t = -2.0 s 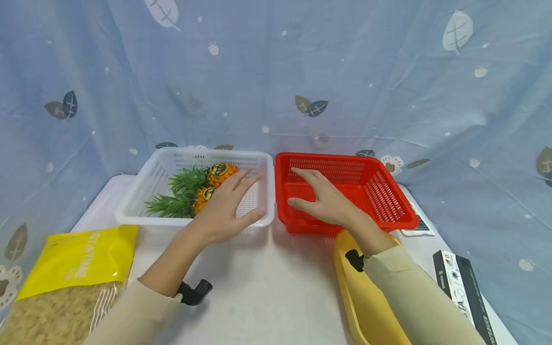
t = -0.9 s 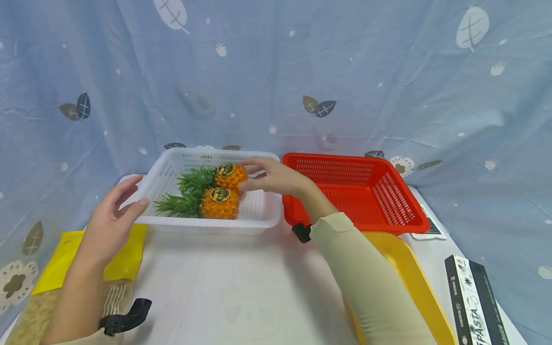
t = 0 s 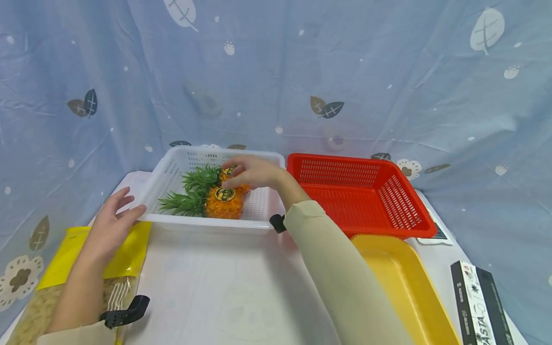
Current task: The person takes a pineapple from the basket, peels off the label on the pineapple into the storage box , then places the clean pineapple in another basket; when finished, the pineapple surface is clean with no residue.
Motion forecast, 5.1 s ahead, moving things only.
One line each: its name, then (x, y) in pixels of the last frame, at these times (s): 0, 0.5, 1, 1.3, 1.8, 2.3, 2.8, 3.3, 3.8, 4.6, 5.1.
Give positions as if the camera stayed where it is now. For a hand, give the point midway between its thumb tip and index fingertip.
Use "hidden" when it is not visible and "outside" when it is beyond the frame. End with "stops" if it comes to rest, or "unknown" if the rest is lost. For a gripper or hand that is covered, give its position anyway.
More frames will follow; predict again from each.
small orange pineapple: (213, 203) (213, 203) (210, 203) (211, 204) (210, 204) (211, 204) (211, 203) (210, 197) (205, 188) (207, 189) (215, 204)
round black and gold sticker: (225, 195) (225, 195) (225, 195) (225, 195) (223, 198) (224, 198) (222, 192) (222, 184) (222, 177) (227, 177) (236, 192)
left hand: (135, 195) (145, 200) stops
right hand: (221, 176) (222, 183) (226, 194) (227, 197) (225, 201) (227, 201) (226, 196) (229, 188) (229, 179) (234, 178) (243, 193)

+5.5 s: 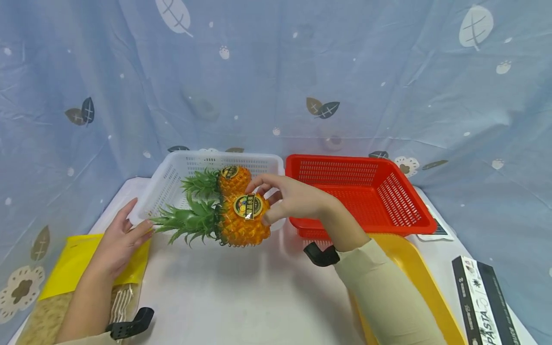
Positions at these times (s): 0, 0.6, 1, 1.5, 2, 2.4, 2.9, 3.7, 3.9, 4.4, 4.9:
small orange pineapple: (225, 220) (246, 247) (261, 262) (272, 275) (279, 282) (281, 286) (278, 283) (275, 274) stops
round black and gold sticker: (248, 206) (270, 232) (283, 247) (292, 260) (295, 266) (300, 273) (298, 272) (293, 265) stops
left hand: (144, 208) (145, 208) (146, 209) (145, 209) (145, 209) (145, 210) (145, 210) (145, 210) (141, 207) (144, 198) (220, 230)
right hand: (255, 208) (277, 232) (290, 249) (300, 261) (303, 267) (309, 277) (308, 275) (302, 268) stops

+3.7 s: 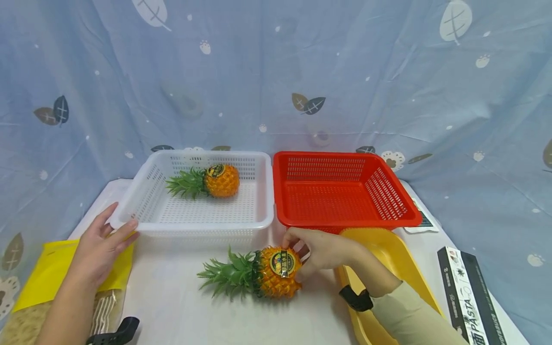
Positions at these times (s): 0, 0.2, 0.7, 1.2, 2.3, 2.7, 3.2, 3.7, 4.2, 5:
left hand: (127, 213) (123, 210) (124, 200) (205, 231) (266, 268) stops
right hand: (291, 267) (291, 267) (290, 267) (291, 267) (290, 266) (291, 260) (289, 258) (289, 256) (289, 255) (292, 250)

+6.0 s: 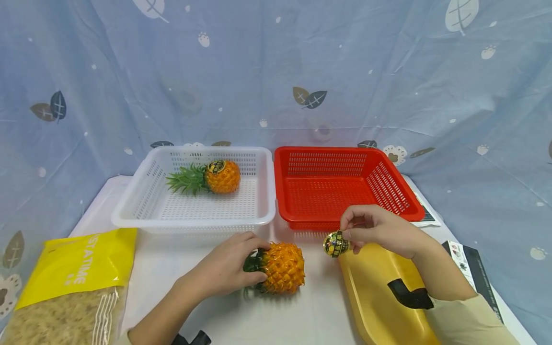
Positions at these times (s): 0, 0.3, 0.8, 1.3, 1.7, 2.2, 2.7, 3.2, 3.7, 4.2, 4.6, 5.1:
round black and gold sticker: (336, 243) (351, 248) (363, 258) (358, 262) (356, 262) (355, 258) (356, 263) stops
right hand: (345, 237) (361, 241) (369, 251) (363, 256) (361, 258) (359, 253) (359, 252) (363, 251) (340, 243) (308, 242) (292, 248) (284, 261)

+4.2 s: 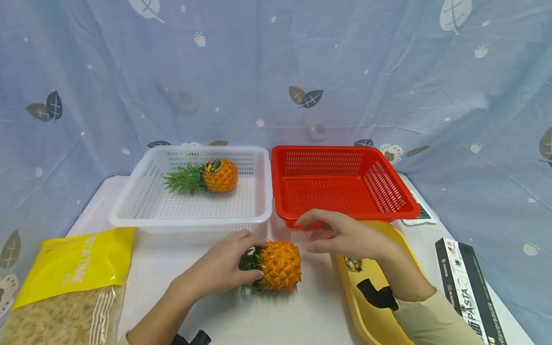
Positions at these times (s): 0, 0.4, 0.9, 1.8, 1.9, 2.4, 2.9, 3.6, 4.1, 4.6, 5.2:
small orange pineapple: (264, 266) (264, 265) (264, 264) (264, 264) (265, 261) (291, 239) (321, 194) (330, 168) (329, 172) stops
left hand: (265, 263) (266, 263) (265, 264) (264, 259) (260, 252) (214, 218) (197, 217) (204, 223) stops
right hand: (304, 240) (289, 247) (281, 259) (283, 258) (287, 257) (318, 235) (348, 193) (355, 166) (350, 170) stops

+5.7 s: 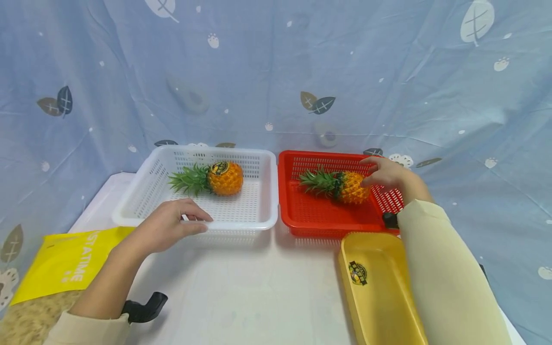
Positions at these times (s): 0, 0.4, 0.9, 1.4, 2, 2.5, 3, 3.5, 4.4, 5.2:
right hand: (362, 174) (344, 159) (316, 156) (281, 151) (239, 151) (232, 160) (229, 170) (229, 172) (230, 177) (231, 173)

